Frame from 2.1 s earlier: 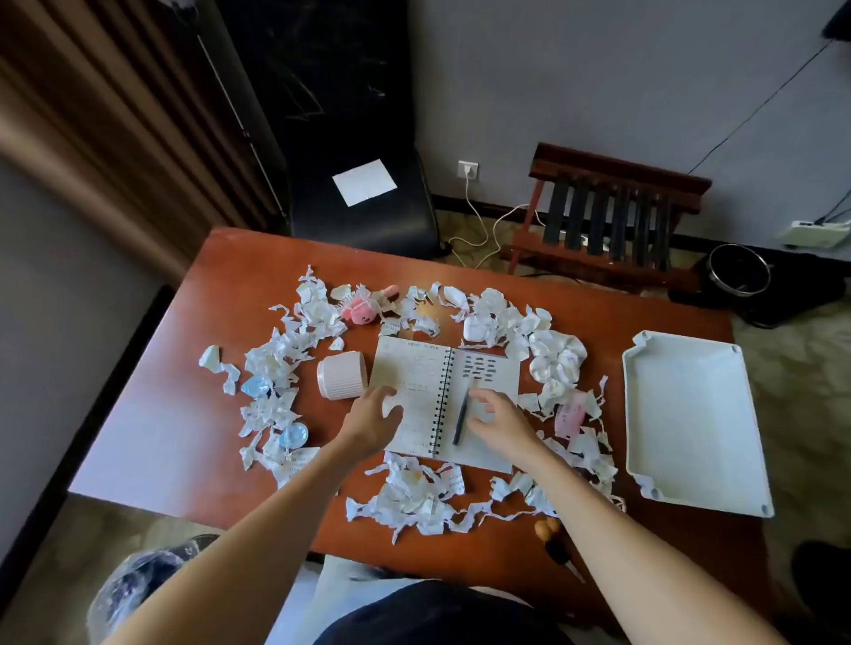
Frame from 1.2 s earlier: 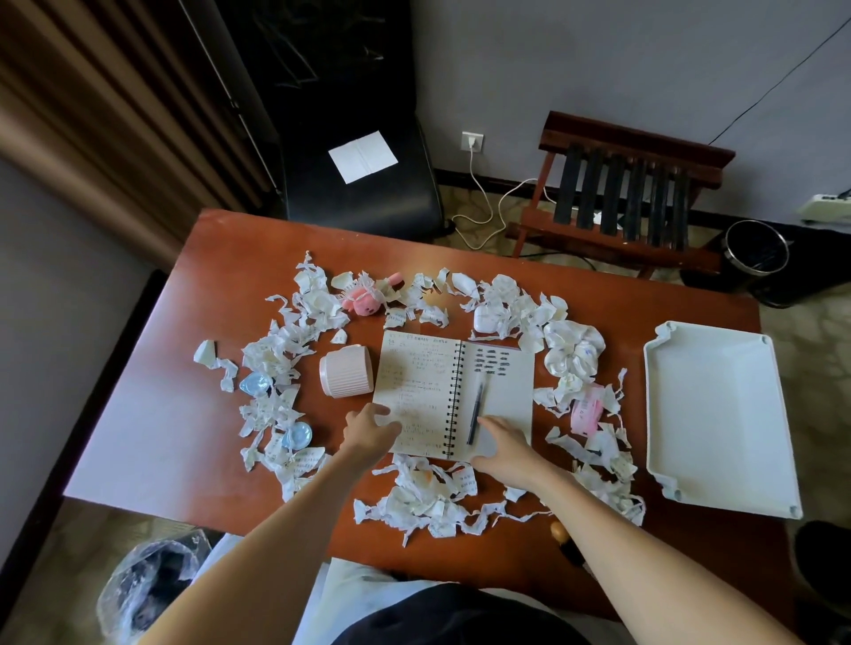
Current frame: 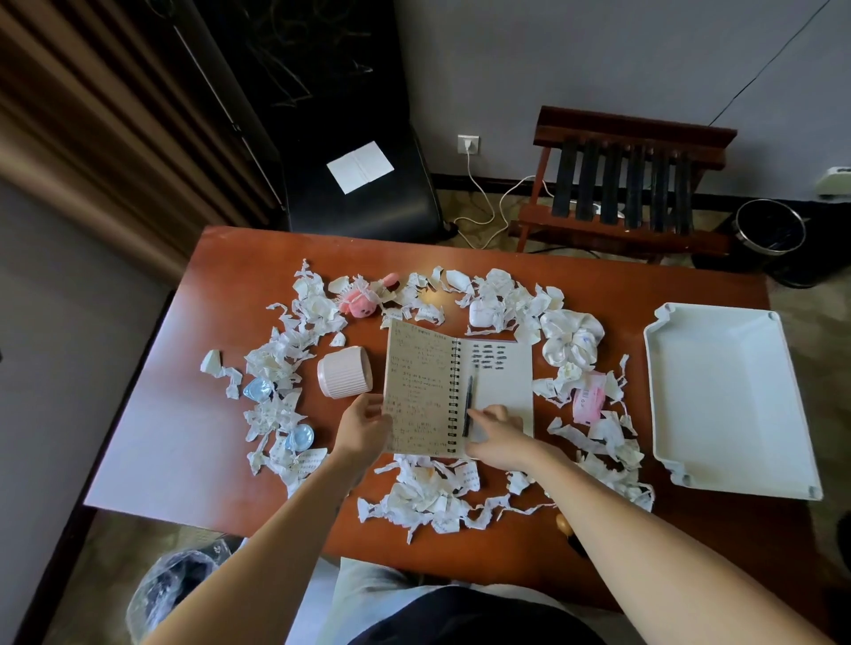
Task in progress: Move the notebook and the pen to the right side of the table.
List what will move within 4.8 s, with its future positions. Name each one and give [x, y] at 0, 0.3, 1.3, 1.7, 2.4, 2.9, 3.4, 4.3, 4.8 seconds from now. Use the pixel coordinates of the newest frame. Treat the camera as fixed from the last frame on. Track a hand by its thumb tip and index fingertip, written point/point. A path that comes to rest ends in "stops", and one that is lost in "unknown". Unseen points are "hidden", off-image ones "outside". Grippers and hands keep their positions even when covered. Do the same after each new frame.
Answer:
spiral notebook: [456, 392] [460, 392] [491, 393] [489, 393] [481, 397] [480, 394] [474, 397] [517, 428] [653, 506]
black pen: [468, 403] [472, 405] [489, 416] hidden hidden hidden hidden hidden hidden
left hand: [387, 421]/[394, 405] [398, 419]/[405, 406] [484, 409]/[471, 400] [471, 416]/[461, 402] [460, 407]/[440, 396] [459, 405]/[453, 402] [452, 413]/[442, 401] [480, 421]/[475, 403] [608, 475]/[604, 468]
right hand: [462, 446]/[468, 408] [469, 442]/[473, 405] [510, 375]/[489, 381] [516, 407]/[504, 395] [507, 412]/[501, 395] [499, 425]/[499, 397] [492, 419]/[498, 397] [551, 438]/[551, 429] [705, 528]/[702, 507]

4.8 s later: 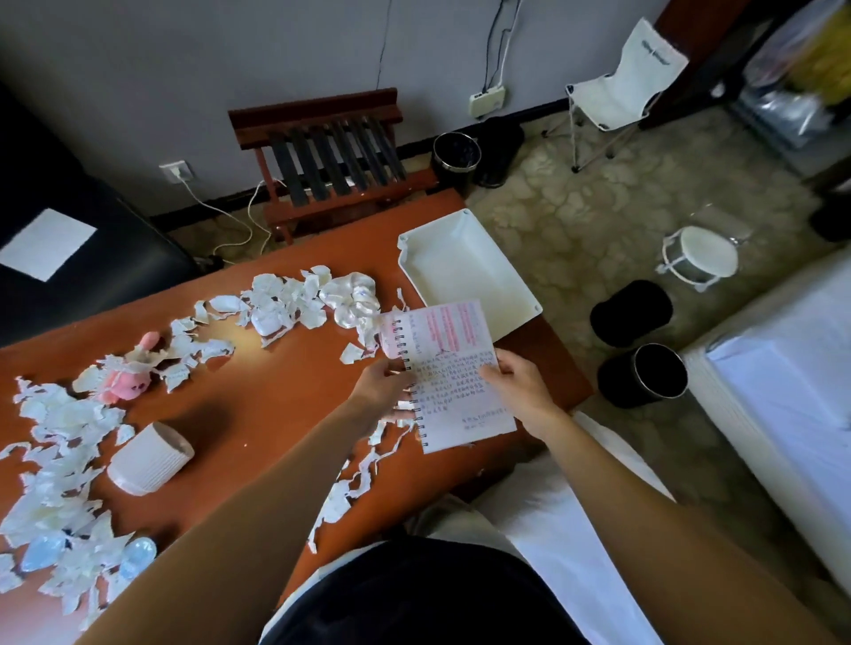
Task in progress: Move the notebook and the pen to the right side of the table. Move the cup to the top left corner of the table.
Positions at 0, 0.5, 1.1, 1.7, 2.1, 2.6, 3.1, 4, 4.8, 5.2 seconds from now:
spiral notebook: [453, 375] [536, 380] [543, 386] [525, 366] [516, 356] stops
pink ribbed cup: [150, 459] [150, 459] [150, 459] [150, 459] [150, 459] [150, 459] [150, 459] [150, 459] [163, 445] [157, 448]
left hand: [417, 375]/[415, 372] [503, 377]/[502, 380] [523, 383]/[511, 378] [511, 370]/[494, 361] [509, 365]/[493, 356] [518, 370]/[497, 362] [481, 354]/[466, 344] [227, 409]/[218, 391] [151, 466]/[140, 420] [159, 464]/[143, 416]
right hand: [485, 366]/[476, 355] [569, 366]/[557, 356] [572, 373]/[561, 361] [554, 354]/[544, 342] [545, 348]/[536, 340] [546, 350]/[541, 331] [505, 346]/[499, 326] [282, 394]/[271, 372] [163, 445]/[160, 433] [144, 451]/[132, 447]

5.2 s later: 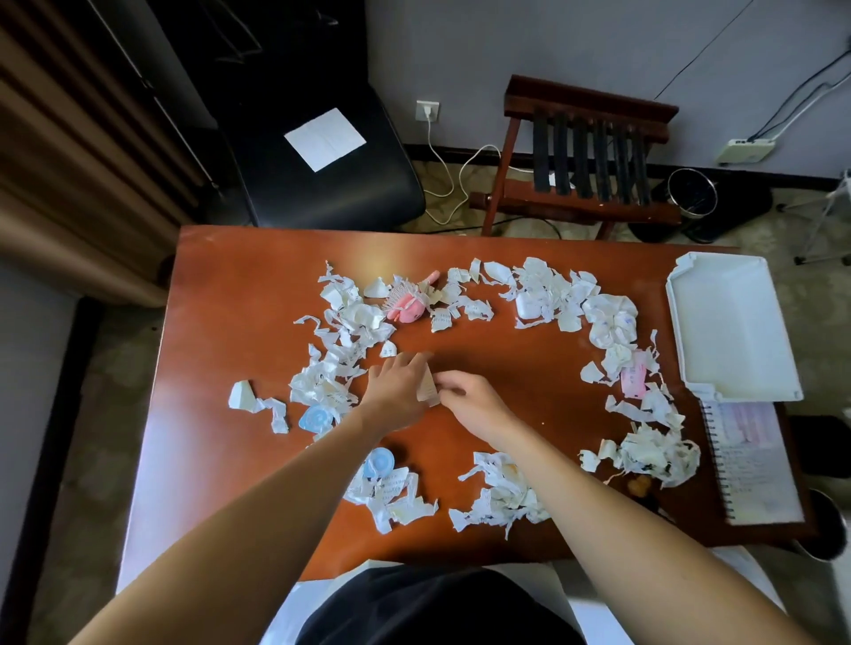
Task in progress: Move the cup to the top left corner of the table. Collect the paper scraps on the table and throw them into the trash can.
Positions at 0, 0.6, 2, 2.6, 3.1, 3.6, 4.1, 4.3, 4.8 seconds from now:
pink ribbed cup: [420, 383] [376, 372] [193, 409] stops
left hand: [434, 403]/[431, 354] [392, 396]/[363, 360] [207, 420]/[146, 400] [213, 445]/[150, 411] [277, 473]/[229, 435] [350, 478]/[332, 447] [355, 471]/[341, 441] [356, 476]/[343, 446] [403, 514]/[351, 465]
right hand: [439, 390]/[424, 379] [392, 371]/[387, 351] [215, 411]/[157, 411] [241, 410]/[214, 393] [317, 431]/[291, 406] [381, 441]/[351, 419] [373, 438]/[344, 420] [370, 436]/[341, 422] [407, 477]/[387, 452]

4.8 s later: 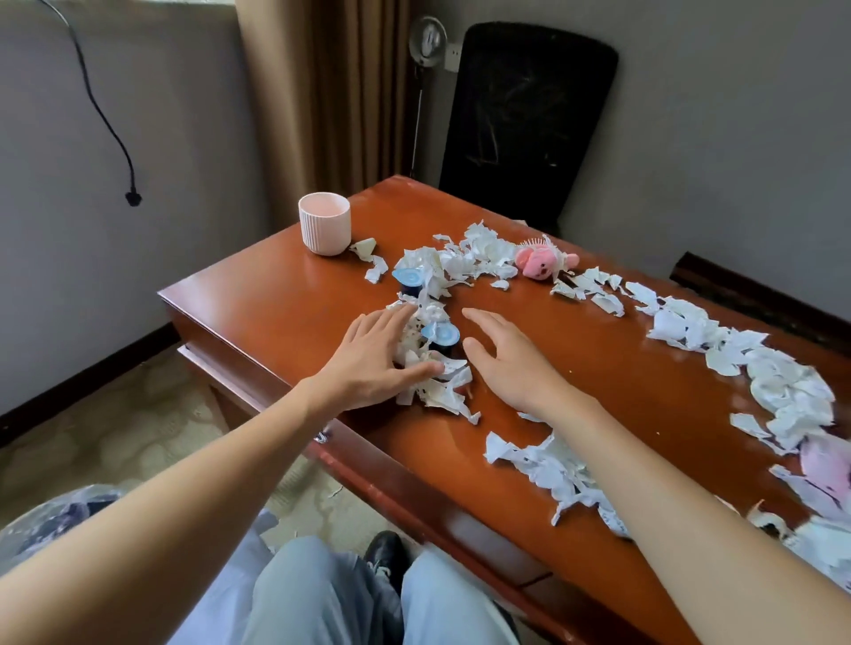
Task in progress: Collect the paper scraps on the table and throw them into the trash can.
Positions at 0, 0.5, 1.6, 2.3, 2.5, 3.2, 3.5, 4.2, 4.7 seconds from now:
bunch of white paper scraps: [432, 374] [422, 363] [441, 356] [452, 371] [465, 377] [482, 382] stops
bunch of white paper scraps: [557, 471] [557, 471] [557, 471] [548, 457] [554, 449] [543, 435] [546, 434] [526, 401] [531, 399]
small black capsule with blue lid: [443, 338] [440, 339] [481, 322] stops
left hand: [443, 366]/[418, 306] [432, 372]/[426, 319] [465, 359]/[454, 316] [464, 383]/[464, 360] [473, 395]/[473, 374] [502, 409]/[500, 366] [519, 423]/[509, 360] [505, 409]/[496, 367] [509, 410]/[493, 363]
right hand: [469, 338]/[462, 307] [450, 358]/[436, 328] [493, 348]/[484, 314] [558, 420]/[549, 387] [553, 461]/[563, 413] [545, 458]/[566, 398] [548, 478]/[590, 410] [527, 419]/[534, 381] [544, 413]/[548, 395]

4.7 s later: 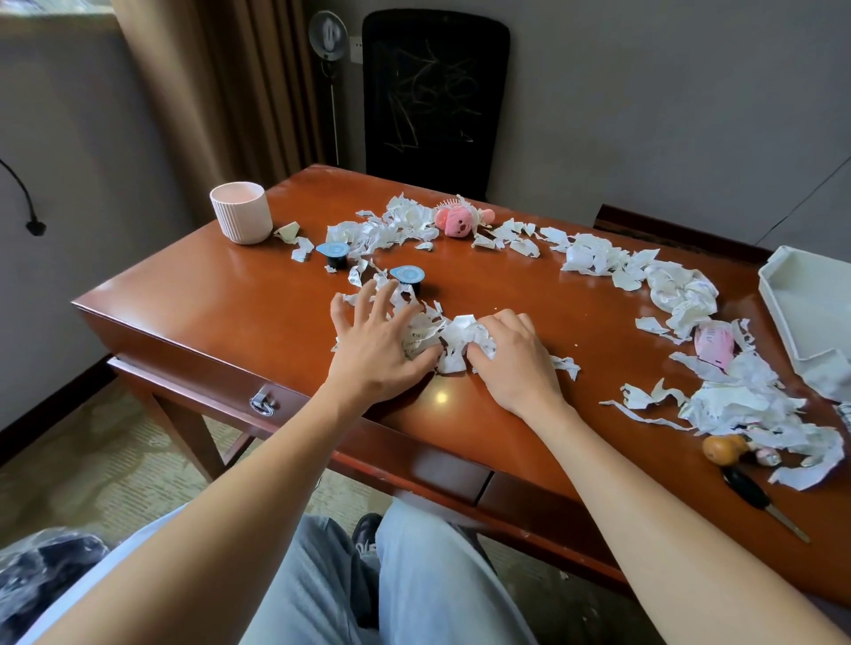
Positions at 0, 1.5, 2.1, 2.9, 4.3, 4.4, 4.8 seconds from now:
bunch of white paper scraps: [416, 332] [427, 318] [393, 269] [165, 282] outside outside outside
bunch of white paper scraps: [464, 339] [479, 312] [452, 260] [237, 270] outside outside outside
left hand: [437, 344]/[420, 308] [432, 321]/[414, 336] [400, 271]/[378, 290] [167, 284]/[155, 302] outside outside outside
right hand: [471, 343]/[475, 328] [485, 314]/[492, 291] [455, 262]/[466, 231] [235, 271]/[242, 248] outside outside outside

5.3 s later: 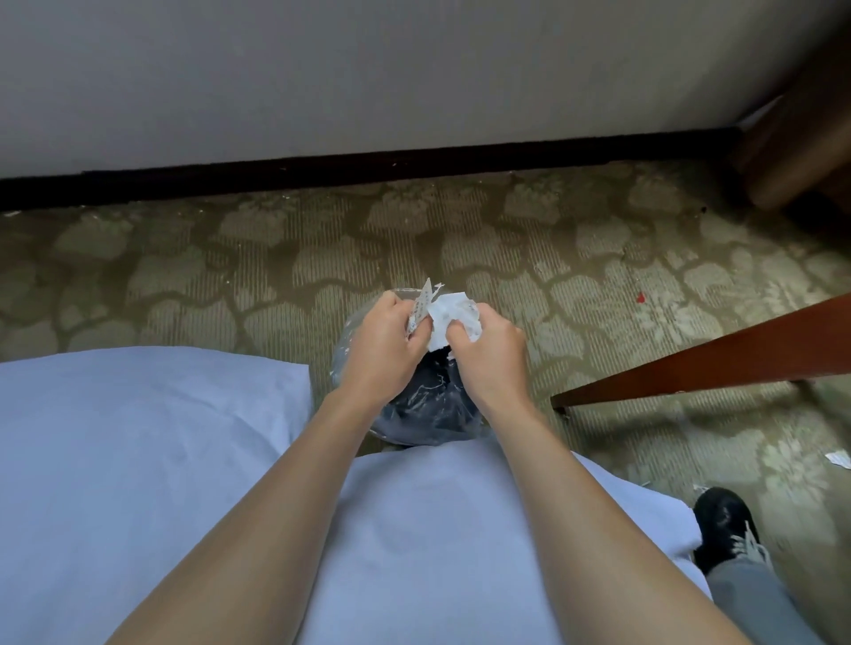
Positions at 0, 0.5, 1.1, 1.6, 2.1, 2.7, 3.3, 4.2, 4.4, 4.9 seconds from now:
bunch of white paper scraps: [420, 310] [406, 319] [405, 326] [413, 397] [413, 397] hidden hidden hidden hidden hidden
bunch of white paper scraps: [452, 318] [442, 320] [432, 327] [433, 392] [433, 392] hidden hidden hidden hidden hidden
left hand: [425, 316]/[416, 338] [420, 327]/[415, 334] [423, 338]/[409, 330] [427, 352]/[405, 310] [432, 352]/[421, 310] [500, 403]/[512, 342] outside unknown
right hand: [458, 324]/[454, 332] [442, 323]/[443, 315] [439, 327]/[429, 313] [455, 330]/[440, 313] [459, 349]/[448, 328] [555, 409]/[532, 363] unknown

